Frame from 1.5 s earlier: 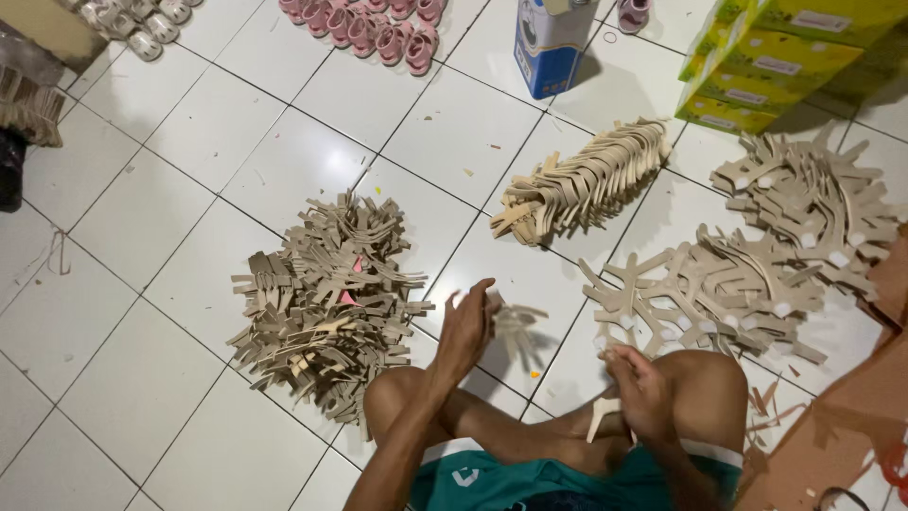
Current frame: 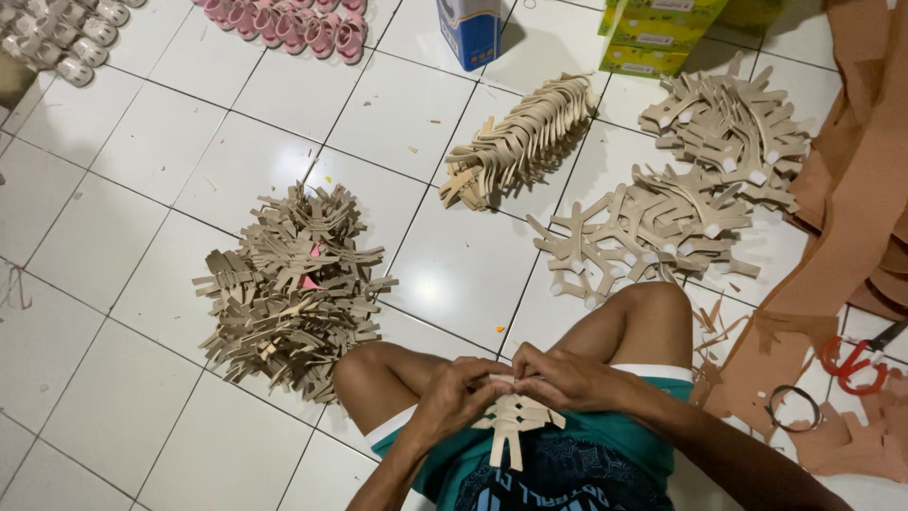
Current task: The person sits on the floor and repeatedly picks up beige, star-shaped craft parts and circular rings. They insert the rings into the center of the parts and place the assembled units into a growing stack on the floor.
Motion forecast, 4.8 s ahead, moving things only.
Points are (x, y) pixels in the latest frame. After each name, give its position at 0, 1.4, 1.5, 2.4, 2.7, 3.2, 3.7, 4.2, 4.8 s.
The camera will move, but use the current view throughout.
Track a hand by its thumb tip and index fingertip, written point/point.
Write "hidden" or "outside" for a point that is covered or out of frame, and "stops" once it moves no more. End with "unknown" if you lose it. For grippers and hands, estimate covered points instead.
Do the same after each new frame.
beige woven multi-armed sandal piece: (514, 416) (535, 374) (518, 376) (498, 301) (526, 280) (439, 192) (467, 169) stops
beige Y-shaped strap: (508, 380) (507, 333) (499, 335) (507, 339) (521, 318) (463, 197) (482, 178) hidden hidden
beige Y-shaped strap: hidden hidden hidden hidden hidden hidden (572, 255) (572, 255) (559, 285)
left hand: (509, 388)/(512, 368) (478, 327)/(476, 308) (498, 337)/(482, 305) (501, 335)/(495, 326) (498, 336)/(500, 330) (450, 199)/(455, 208) (482, 156)/(486, 163) (515, 201)/(513, 207) (555, 313)/(552, 308)
right hand: (517, 385)/(516, 371) (536, 339)/(530, 330) (524, 345)/(521, 335) (512, 337)/(510, 310) (524, 311)/(525, 295) (608, 325)/(604, 314) (594, 333)/(590, 324) (588, 334)/(584, 325) (564, 290)/(574, 269)

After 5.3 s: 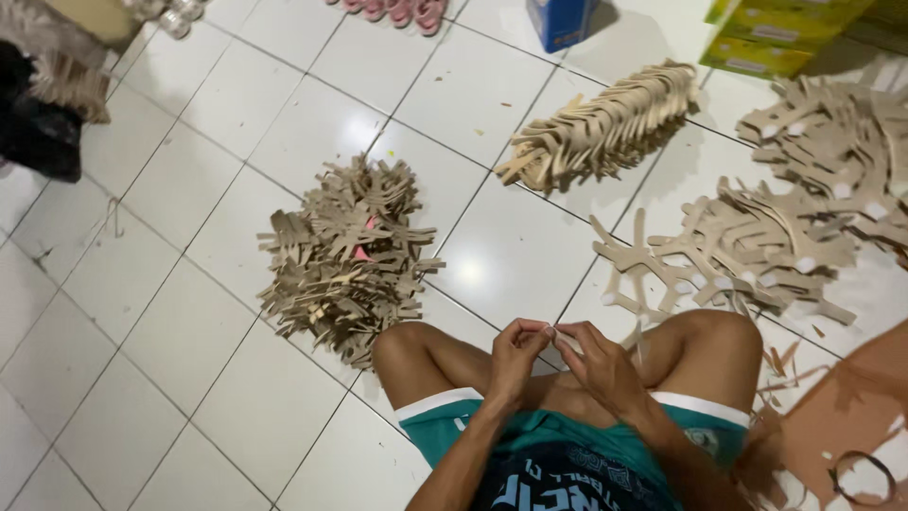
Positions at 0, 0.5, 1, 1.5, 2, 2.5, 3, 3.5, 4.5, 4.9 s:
beige Y-shaped strap: (585, 345) (588, 356) (617, 370) (582, 354) (638, 348) (554, 371) (546, 373) (538, 362) (545, 343) (547, 326)
beige woven multi-armed sandal piece: hidden (396, 268) (422, 233) (533, 356) (551, 396) (546, 416) (541, 423) (548, 412) (574, 395) (550, 367)
left hand: (551, 331)/(547, 328) (482, 257)/(468, 246) (443, 228)/(433, 221) (520, 321)/(525, 295) (547, 359)/(554, 342) (546, 378)/(546, 362) (531, 370)/(534, 362) (502, 345)/(503, 340) (551, 353)/(540, 310) (547, 354)/(527, 313)
right hand: (559, 348)/(561, 327) (573, 354)/(576, 342) (609, 339)/(609, 335) (572, 324)/(559, 328) (561, 364)/(561, 351) (559, 385)/(562, 373) (547, 392)/(537, 367) (562, 382)/(553, 354) (571, 355)/(570, 346) (565, 350)/(574, 333)

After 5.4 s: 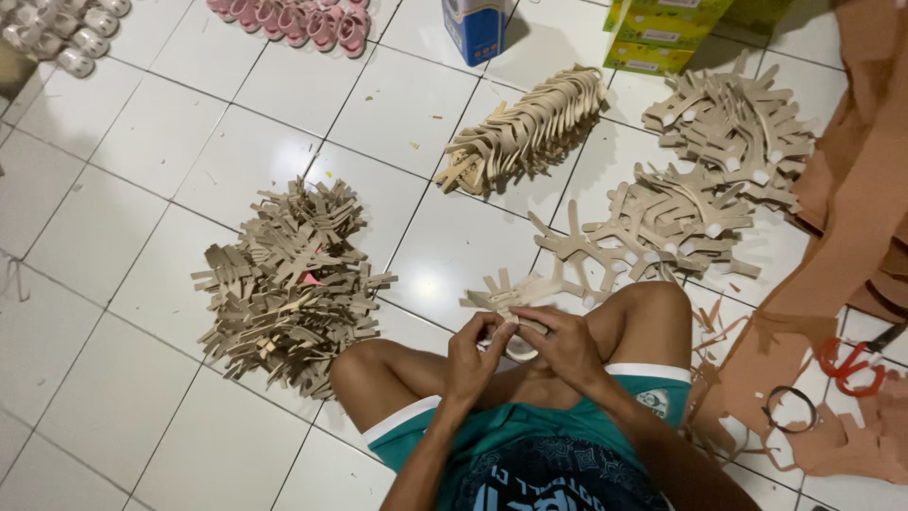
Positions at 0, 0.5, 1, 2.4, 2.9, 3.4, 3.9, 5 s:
beige Y-shaped strap: (516, 341) (500, 246) stops
beige woven multi-armed sandal piece: (508, 297) (479, 228) stops
beige Y-shaped strap: (566, 244) (568, 246) (562, 253) (539, 363) (538, 334) (516, 341) (560, 346) (485, 358)
beige woven multi-armed sandal piece: hidden hidden (358, 284) (362, 286) (462, 320) (491, 382) (494, 407) (501, 388)
left hand: (511, 328)/(502, 323) (486, 243)/(479, 237) (506, 246)/(499, 232) (375, 270)/(373, 270) (457, 304)/(450, 278) (482, 354)/(492, 331) (499, 375)/(504, 359) (489, 353)/(489, 344)
right hand: (520, 332)/(513, 304) (572, 255)/(584, 232) (578, 276)/(571, 250) (532, 337)/(526, 335) (526, 299)/(516, 297) (511, 347)/(507, 342) (503, 378)/(506, 363) (504, 367)/(494, 348)

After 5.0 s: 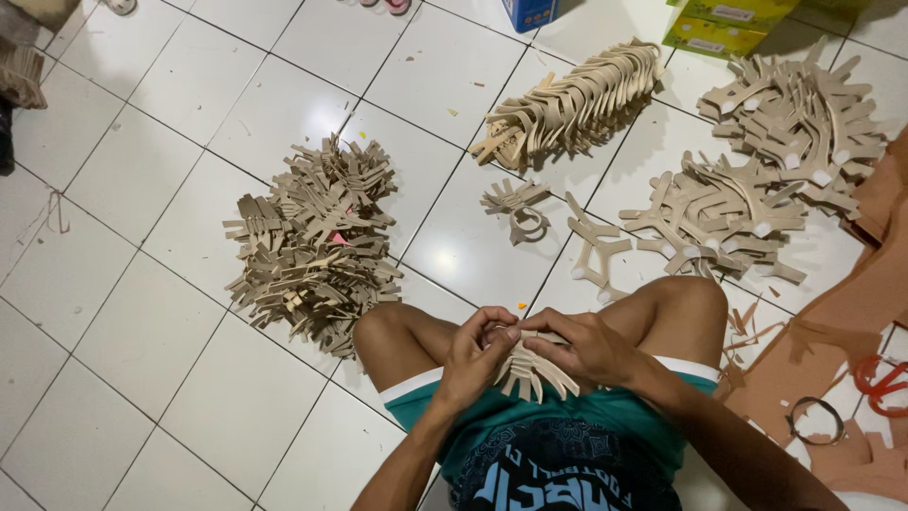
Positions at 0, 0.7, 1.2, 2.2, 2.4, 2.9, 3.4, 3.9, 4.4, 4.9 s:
beige Y-shaped strap: (514, 335) (519, 341) (549, 365) (531, 323) (521, 305) (535, 327) (557, 284) (529, 225) stops
beige woven multi-armed sandal piece: (529, 366) (547, 378) (562, 413) (546, 356) (525, 296) (531, 275) (563, 247) (516, 200) stops
beige Y-shaped strap: (594, 243) (594, 243) (594, 243) (594, 243) (594, 243) (594, 243) (594, 243) (594, 243) (602, 236) (604, 222)
left hand: (515, 331)/(516, 322) (517, 333)/(504, 340) (555, 383)/(561, 346) (534, 337)/(524, 296) (528, 334)/(496, 301) (539, 325)/(525, 302) (485, 334)/(475, 317) (465, 334)/(469, 323) (461, 332)/(465, 322) (456, 332)/(459, 323)
right hand: (529, 346)/(521, 327) (532, 345)/(534, 337) (555, 364)/(540, 356) (544, 333)/(547, 326) (548, 315)/(550, 296) (547, 326)/(547, 302) (561, 269)/(562, 254) (548, 219)/(557, 203) (595, 257)/(618, 234) (572, 243)/(618, 216)

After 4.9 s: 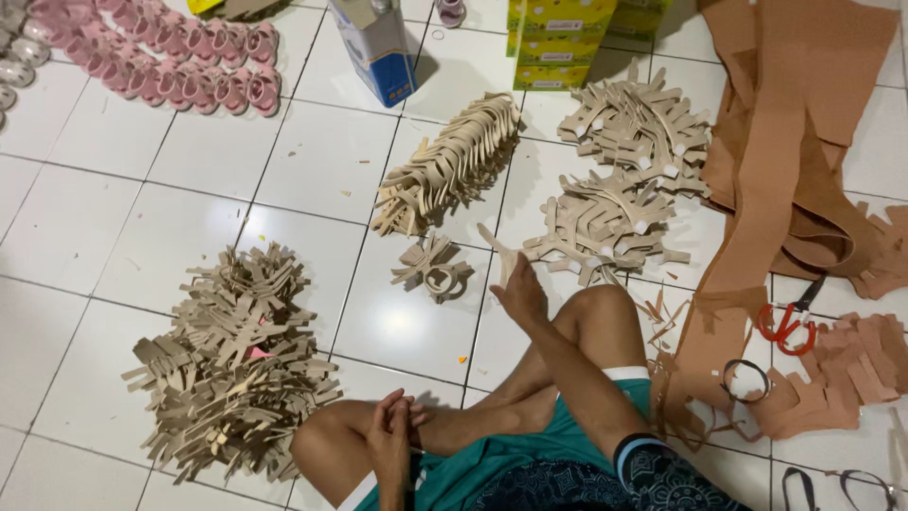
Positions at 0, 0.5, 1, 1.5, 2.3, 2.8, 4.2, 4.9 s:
beige Y-shaped strap: (505, 258) (577, 204) (619, 207) stops
beige Y-shaped strap: hidden hidden (560, 247) (567, 241) (536, 288) (574, 353) (483, 371) (466, 378)
beige Y-shaped strap: hidden hidden hidden hidden (534, 293) (514, 264) stops
beige woven multi-armed sandal piece: hidden hidden hidden hidden hidden (249, 320) (224, 311) (400, 447)
left hand: (403, 404)/(405, 393) (401, 407)/(400, 394) (398, 405)/(396, 394) (444, 361)/(442, 356) (508, 262)/(508, 281) (491, 347)/(493, 341) (258, 310)/(250, 305) (415, 384)/(415, 367)
right hand: (488, 282)/(520, 246) (566, 243)/(591, 212) (580, 230)/(593, 214) (563, 253)/(570, 248) (571, 323)/(583, 294) (502, 360)/(503, 328) (472, 353)/(468, 340) (452, 370)/(439, 374)

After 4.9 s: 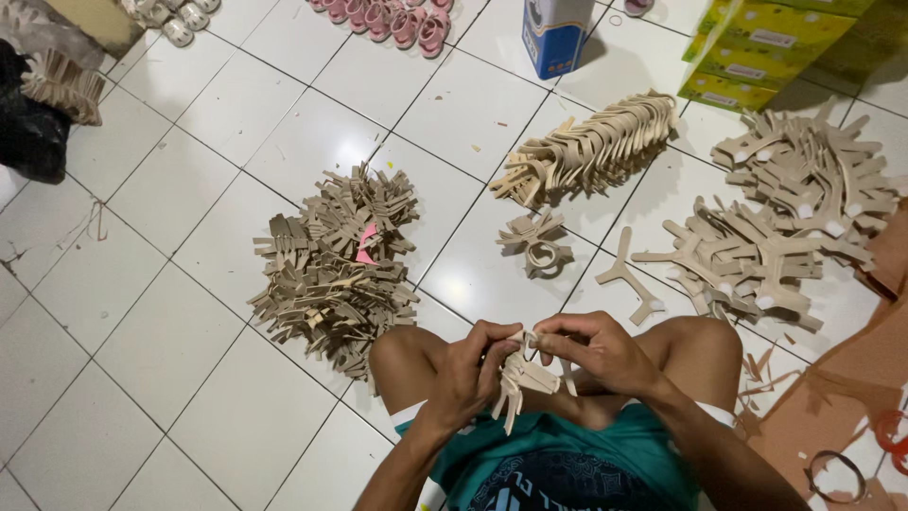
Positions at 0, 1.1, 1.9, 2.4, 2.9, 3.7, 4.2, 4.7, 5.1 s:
beige Y-shaped strap: (559, 355) (539, 360) (553, 397) (545, 332) (544, 347) (546, 356) (546, 260) (555, 258) (555, 258)
beige Y-shaped strap: (623, 270) (623, 270) (623, 270) (623, 270) (623, 270) (623, 270) (623, 270) (625, 273) (572, 330)
beige woven multi-armed sandal piece: (519, 378) (538, 403) (558, 443) (576, 386) (566, 396) (544, 313) (535, 236) stops
left hand: (511, 341)/(515, 325) (536, 369)/(540, 346) (562, 391)/(563, 345) (504, 321)/(516, 309) (547, 360)/(538, 323) (539, 344)/(532, 334) (486, 359)/(491, 351) (490, 357)/(494, 349) (550, 308)/(547, 308)
right hand: (546, 342)/(528, 342) (551, 377)/(545, 351) (565, 410)/(551, 393) (571, 344)/(568, 332) (559, 354)/(559, 348) (551, 351)/(548, 327) (549, 250)/(548, 234) (610, 278)/(625, 251) (574, 346)/(569, 312)

